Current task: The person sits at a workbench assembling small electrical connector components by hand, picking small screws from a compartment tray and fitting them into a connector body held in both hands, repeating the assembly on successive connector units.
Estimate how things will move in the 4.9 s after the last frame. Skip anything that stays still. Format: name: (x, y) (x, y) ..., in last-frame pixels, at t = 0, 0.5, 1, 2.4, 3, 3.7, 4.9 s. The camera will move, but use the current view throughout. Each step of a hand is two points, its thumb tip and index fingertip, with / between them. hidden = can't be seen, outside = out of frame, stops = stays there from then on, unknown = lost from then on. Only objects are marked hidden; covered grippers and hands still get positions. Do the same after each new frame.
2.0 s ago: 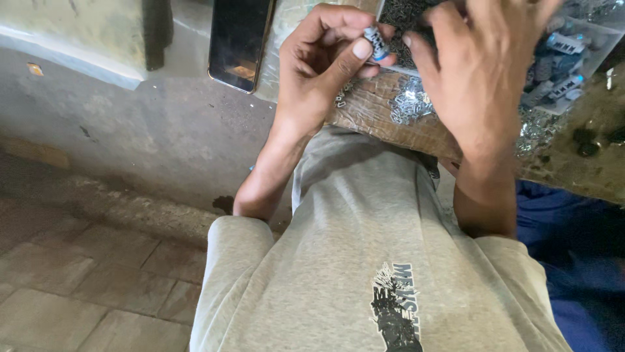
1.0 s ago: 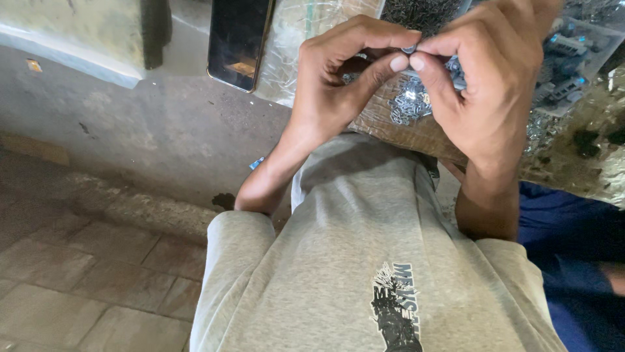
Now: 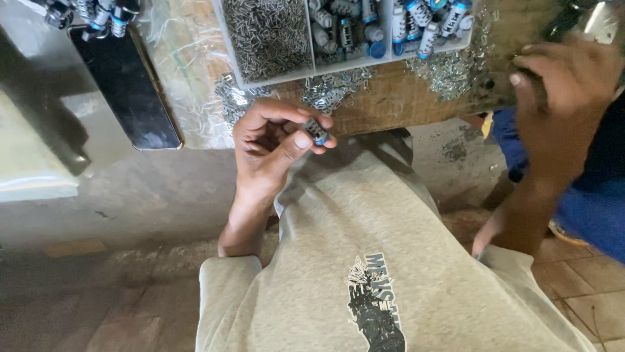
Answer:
grey cylindrical connector body with blue ring: (315, 131) (342, 144) (347, 148) (355, 150) (353, 148) (282, 132) (261, 140)
left hand: (306, 136)/(301, 117) (335, 147)/(332, 130) (340, 152)/(337, 133) (350, 158)/(356, 139) (350, 157)/(353, 135) (279, 137)/(270, 118) (256, 144)/(252, 124)
right hand: (525, 89)/(528, 74) (420, 126)/(431, 105) (410, 123)/(414, 127) (388, 132)/(396, 134) (352, 154)/(362, 147) (350, 126)/(347, 110) (296, 130)/(290, 128)

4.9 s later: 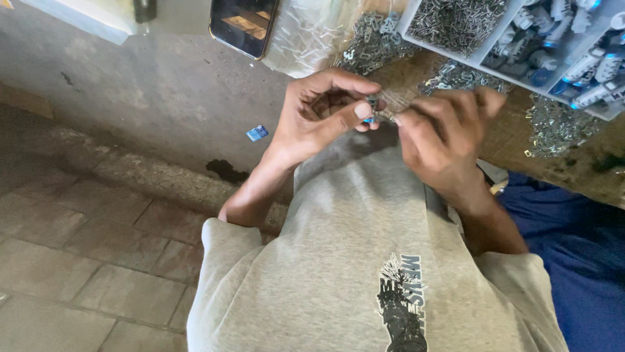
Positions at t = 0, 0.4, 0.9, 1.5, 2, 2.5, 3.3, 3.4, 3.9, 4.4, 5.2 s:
grey cylindrical connector body with blue ring: (370, 109) (387, 118) (368, 108) (386, 122) (345, 120) (363, 124) (362, 123) (364, 124) (335, 110) (361, 119) (419, 141)
left hand: (364, 110)/(371, 88) (381, 123)/(390, 102) (362, 109)/(366, 91) (380, 125)/(388, 104) (340, 123)/(344, 106) (356, 128)/(361, 106) (360, 130)/(365, 111) (360, 130)/(364, 113) (334, 110)/(335, 93) (355, 121)/(361, 100) (410, 149)/(430, 124)
right hand: (399, 116)/(399, 111) (393, 113)/(401, 111) (395, 129)/(395, 122) (394, 118)/(402, 120) (364, 130)/(379, 93) (384, 126)/(391, 127) (368, 133)/(371, 130) (369, 135)/(371, 131) (359, 130)/(367, 87) (386, 126)/(396, 127) (616, 186)/outside

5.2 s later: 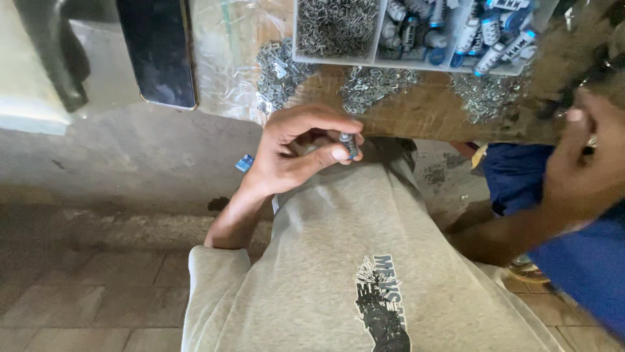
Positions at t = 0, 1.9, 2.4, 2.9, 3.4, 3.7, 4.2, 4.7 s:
grey cylindrical connector body with blue ring: hidden hidden hidden hidden (286, 17) (318, 28) (334, 29) (334, 31)
left hand: (344, 155)/(353, 127) (344, 128)/(336, 109) (396, 9)/outside (415, 8)/outside (275, 15)/(272, 4) (311, 34)/(307, 5) (328, 38)/(326, 8) (330, 42)/(330, 11)

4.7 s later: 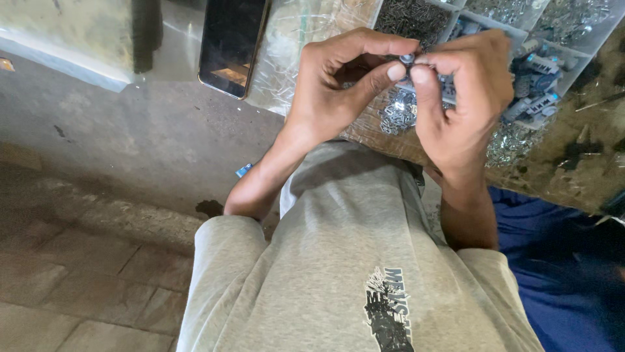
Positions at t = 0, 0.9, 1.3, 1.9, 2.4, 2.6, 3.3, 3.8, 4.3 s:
grey cylindrical connector body with blue ring: (407, 64) (404, 71) (405, 74) (410, 70) (412, 80) (412, 71) (420, 76) (412, 80) (401, 65)
left hand: (401, 71)/(408, 47) (397, 76)/(403, 51) (399, 77)/(405, 53) (404, 77)/(409, 54) (405, 82)/(412, 58) (405, 82)/(409, 60) (413, 86)/(415, 67) (403, 88)/(408, 71) (395, 70)/(399, 49)
right hand: (417, 60)/(430, 63) (417, 68)/(425, 75) (419, 66)/(427, 72) (420, 68)/(431, 81) (424, 70)/(432, 74) (422, 72)/(434, 81) (435, 67)/(439, 77) (419, 73)/(433, 77) (415, 65)/(420, 67)

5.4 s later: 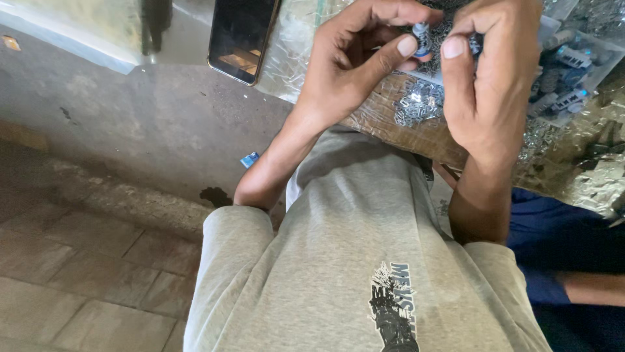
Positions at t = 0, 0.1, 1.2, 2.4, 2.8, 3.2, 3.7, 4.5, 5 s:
grey cylindrical connector body with blue ring: (421, 40) (422, 41) (419, 49) (416, 62) (420, 66) (419, 65) (411, 48) (419, 40) (425, 46)
left hand: (407, 44)/(415, 19) (407, 46)/(415, 19) (406, 52)/(412, 26) (410, 60)/(418, 38) (414, 72)/(425, 48) (410, 64)/(419, 47) (397, 49)/(406, 27) (405, 48)/(408, 26) (411, 55)/(415, 30)
right hand: (459, 38)/(463, 39) (459, 40)/(463, 39) (446, 41)/(449, 47) (433, 69)/(439, 64) (430, 83)/(437, 73) (438, 78)/(451, 63) (453, 44)/(457, 26) (445, 40)/(456, 40) (444, 42)/(449, 48)

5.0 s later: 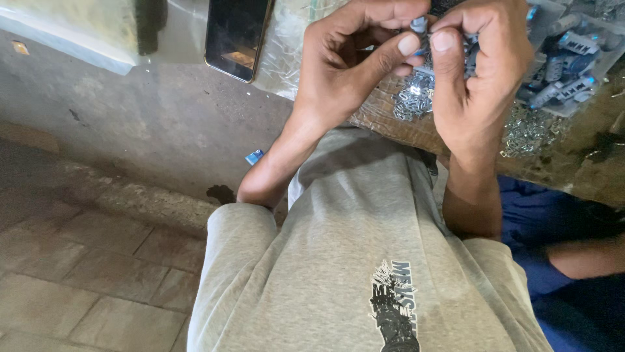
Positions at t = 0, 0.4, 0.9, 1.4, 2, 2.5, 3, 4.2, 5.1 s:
grey cylindrical connector body with blue ring: (420, 36) (419, 37) (393, 75) (419, 149) (431, 158) (430, 168) (444, 172) (430, 170) (430, 199)
left hand: (406, 45)/(409, 19) (404, 43)/(411, 14) (389, 77)/(388, 57) (411, 146)/(419, 129) (424, 158)/(436, 140) (425, 169)/(436, 153) (435, 177)/(452, 159) (425, 176)/(437, 160) (422, 199)/(437, 188)
right hand: (440, 31)/(445, 37) (466, 43)/(473, 26) (611, 187)/(614, 172) (594, 161)/(593, 179) (482, 177)/(497, 167) (468, 172)/(465, 173) (453, 177)/(472, 187) (453, 172)/(463, 164) (434, 198)/(460, 184)

